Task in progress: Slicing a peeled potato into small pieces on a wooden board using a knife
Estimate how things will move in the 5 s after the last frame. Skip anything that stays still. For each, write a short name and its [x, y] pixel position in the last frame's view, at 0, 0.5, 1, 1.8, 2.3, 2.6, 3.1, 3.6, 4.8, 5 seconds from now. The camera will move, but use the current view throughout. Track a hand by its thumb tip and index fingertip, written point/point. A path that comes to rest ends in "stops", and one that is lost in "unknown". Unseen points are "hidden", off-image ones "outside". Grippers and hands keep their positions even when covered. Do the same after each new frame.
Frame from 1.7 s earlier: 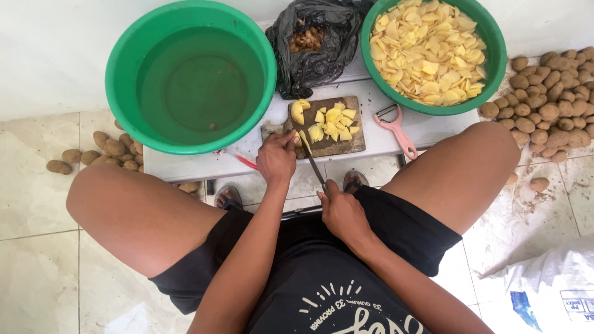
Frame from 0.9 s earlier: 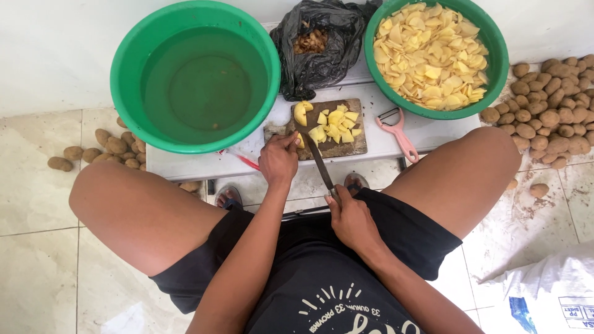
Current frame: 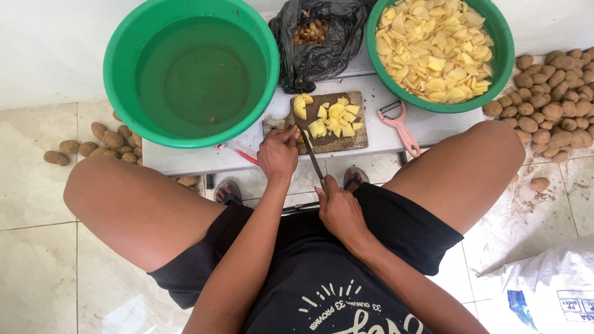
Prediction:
kitchen knife with wooden handle: [316, 164] [319, 166] [322, 163] [338, 147] [329, 170] [328, 166] [317, 163] stops
right hand: [319, 188]/[327, 177] [325, 195]/[334, 186] [328, 192]/[337, 183] [343, 178]/[349, 166] [339, 198]/[346, 189] [339, 196]/[346, 185] [323, 190]/[330, 181] [319, 190]/[327, 179] [329, 190]/[336, 180] [326, 191]/[333, 180]

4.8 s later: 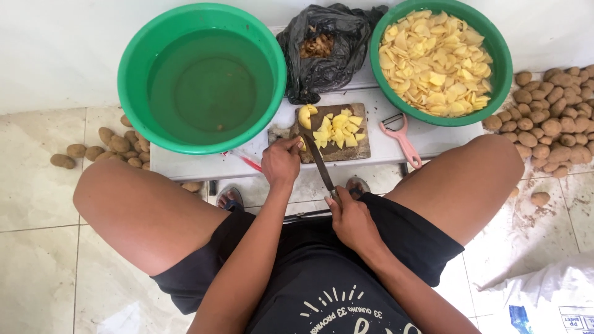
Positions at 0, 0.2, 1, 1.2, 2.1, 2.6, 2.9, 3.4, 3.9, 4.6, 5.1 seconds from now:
right hand: [330, 199]/[338, 189] [327, 200]/[334, 189] [325, 199]/[332, 189] [321, 197]/[329, 187] [331, 202]/[340, 193] [324, 199]/[331, 189] [322, 199]/[330, 188] [316, 193]/[324, 183] [334, 203]/[341, 194] [324, 198]/[331, 189] [319, 195]/[326, 186]

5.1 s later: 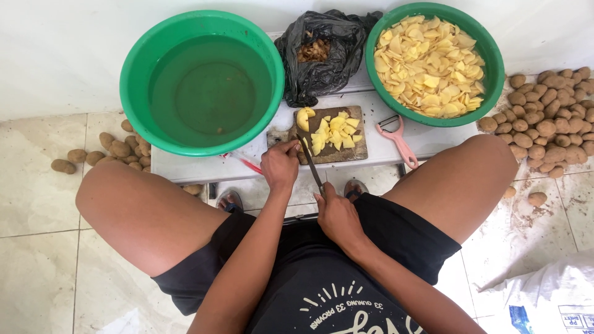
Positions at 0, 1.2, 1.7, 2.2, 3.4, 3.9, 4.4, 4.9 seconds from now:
kitchen knife with wooden handle: [314, 171] [328, 173] [319, 173] stops
right hand: [318, 194]/[325, 186] [335, 200]/[342, 188] [326, 198]/[332, 188] [324, 197]/[330, 187] [327, 205]/[334, 195] stops

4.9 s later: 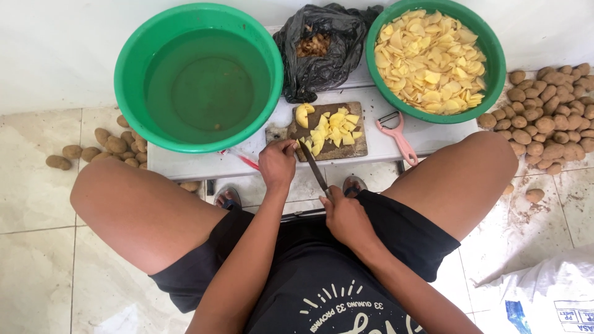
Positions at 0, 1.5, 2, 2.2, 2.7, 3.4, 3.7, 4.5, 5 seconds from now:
kitchen knife with wooden handle: [317, 173] [318, 173] [314, 170] [314, 171] [316, 174] [322, 167] [322, 173] [326, 168] [330, 174]
right hand: [323, 200]/[332, 190] [324, 198]/[331, 187] [319, 196]/[328, 184] [318, 196]/[327, 184] [322, 201]/[330, 191] [330, 198]/[336, 188] [326, 200]/[334, 189] [334, 194]/[339, 183] [339, 200]/[344, 189]

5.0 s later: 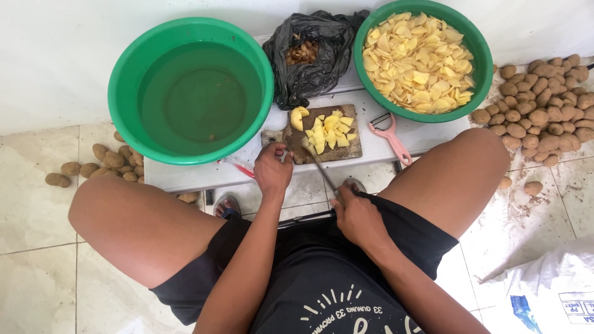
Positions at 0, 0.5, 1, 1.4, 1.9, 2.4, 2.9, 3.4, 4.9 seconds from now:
kitchen knife with wooden handle: [326, 176] [331, 170] [362, 157] [365, 163] [383, 161] [384, 150] [383, 150] [380, 151] [349, 157]
peeled potato chunk: [303, 111] [303, 111] [303, 111] [303, 111] [303, 111] [303, 111] [306, 114] [308, 109] [284, 159]
left hand: [290, 156]/[285, 151] [290, 156]/[285, 151] [341, 147]/[308, 120] [346, 141]/[316, 115] [318, 129]/[289, 111] [309, 128]/[292, 122] [309, 119]/[306, 104] [312, 109]/[309, 105] [290, 169]/[281, 158]
right hand: [336, 202]/[340, 191] [338, 193]/[343, 181] [374, 185]/[371, 160] [384, 189]/[379, 167] [400, 199]/[401, 173] [394, 188]/[404, 168] [394, 184]/[402, 166] [393, 186]/[398, 167] [361, 187]/[366, 173]

